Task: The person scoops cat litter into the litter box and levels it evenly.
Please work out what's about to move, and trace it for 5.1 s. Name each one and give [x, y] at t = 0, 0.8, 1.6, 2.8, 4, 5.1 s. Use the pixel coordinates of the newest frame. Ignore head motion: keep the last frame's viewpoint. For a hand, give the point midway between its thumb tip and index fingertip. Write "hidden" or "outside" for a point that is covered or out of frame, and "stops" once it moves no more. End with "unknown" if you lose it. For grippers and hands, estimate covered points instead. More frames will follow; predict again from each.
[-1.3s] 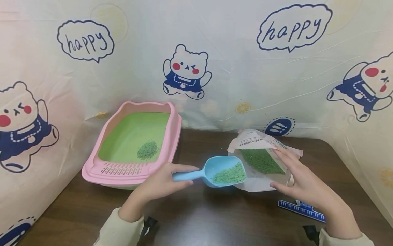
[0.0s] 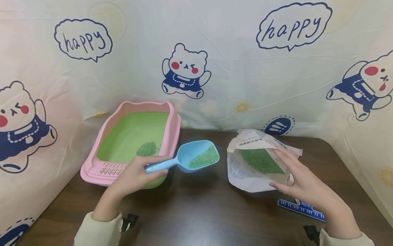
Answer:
light blue plastic scoop: [191, 157] [164, 144] [145, 140] [126, 138] [121, 145] [120, 145]
left hand: [163, 167] [136, 158] [117, 154] [101, 150] [99, 152] [100, 149]

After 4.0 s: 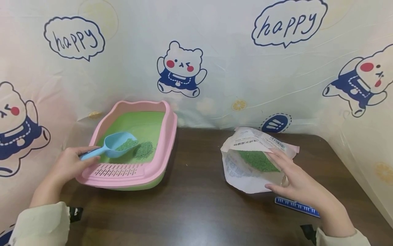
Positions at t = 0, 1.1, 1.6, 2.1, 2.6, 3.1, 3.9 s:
light blue plastic scoop: [116, 146] [115, 146] [117, 141] [115, 141] [112, 140] stops
left hand: [93, 153] [94, 150] [97, 143] [94, 143] [91, 144] stops

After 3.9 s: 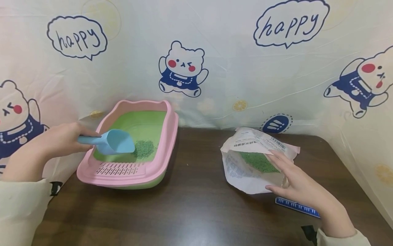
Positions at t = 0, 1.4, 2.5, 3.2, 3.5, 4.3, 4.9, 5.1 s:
light blue plastic scoop: [112, 141] [136, 132] [174, 147] [199, 162] [204, 166] [222, 169] [231, 165] [235, 164]
left hand: [92, 145] [109, 140] [146, 155] [174, 167] [180, 170] [199, 171] [209, 168] [214, 167]

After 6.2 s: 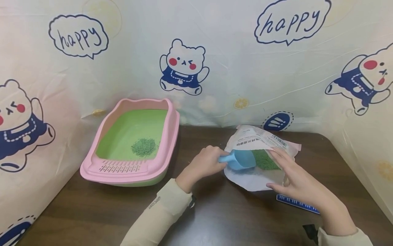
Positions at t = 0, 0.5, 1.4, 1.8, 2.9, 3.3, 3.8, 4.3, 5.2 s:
light blue plastic scoop: [239, 160] [242, 158] [249, 155] [247, 156] [249, 159] [246, 160] [239, 162] [232, 162] [207, 156]
left hand: [222, 162] [222, 162] [235, 155] [234, 157] [226, 161] [221, 162] [212, 164] [204, 165] [178, 161]

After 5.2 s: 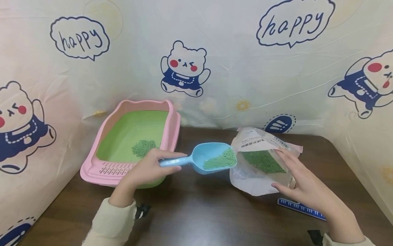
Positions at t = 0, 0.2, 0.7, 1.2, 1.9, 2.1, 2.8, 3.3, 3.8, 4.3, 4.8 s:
light blue plastic scoop: [208, 159] [198, 155] [175, 151] [160, 152] [144, 147] [140, 144] [135, 140] [133, 141] [132, 142] [130, 144] [130, 147]
left hand: [178, 163] [168, 161] [146, 160] [130, 163] [114, 160] [111, 158] [107, 154] stops

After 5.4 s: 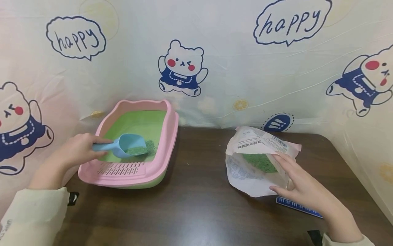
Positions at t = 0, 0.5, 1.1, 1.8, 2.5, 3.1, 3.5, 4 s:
light blue plastic scoop: [125, 146] [121, 143] [118, 140] [120, 120] [152, 124] [185, 139] [194, 142] [202, 145]
left hand: [104, 150] [99, 146] [95, 145] [96, 132] [127, 138] [165, 148] [176, 150] [186, 150]
right hand: [266, 172] [265, 173] [266, 174] [267, 175] [266, 178] [267, 182] stops

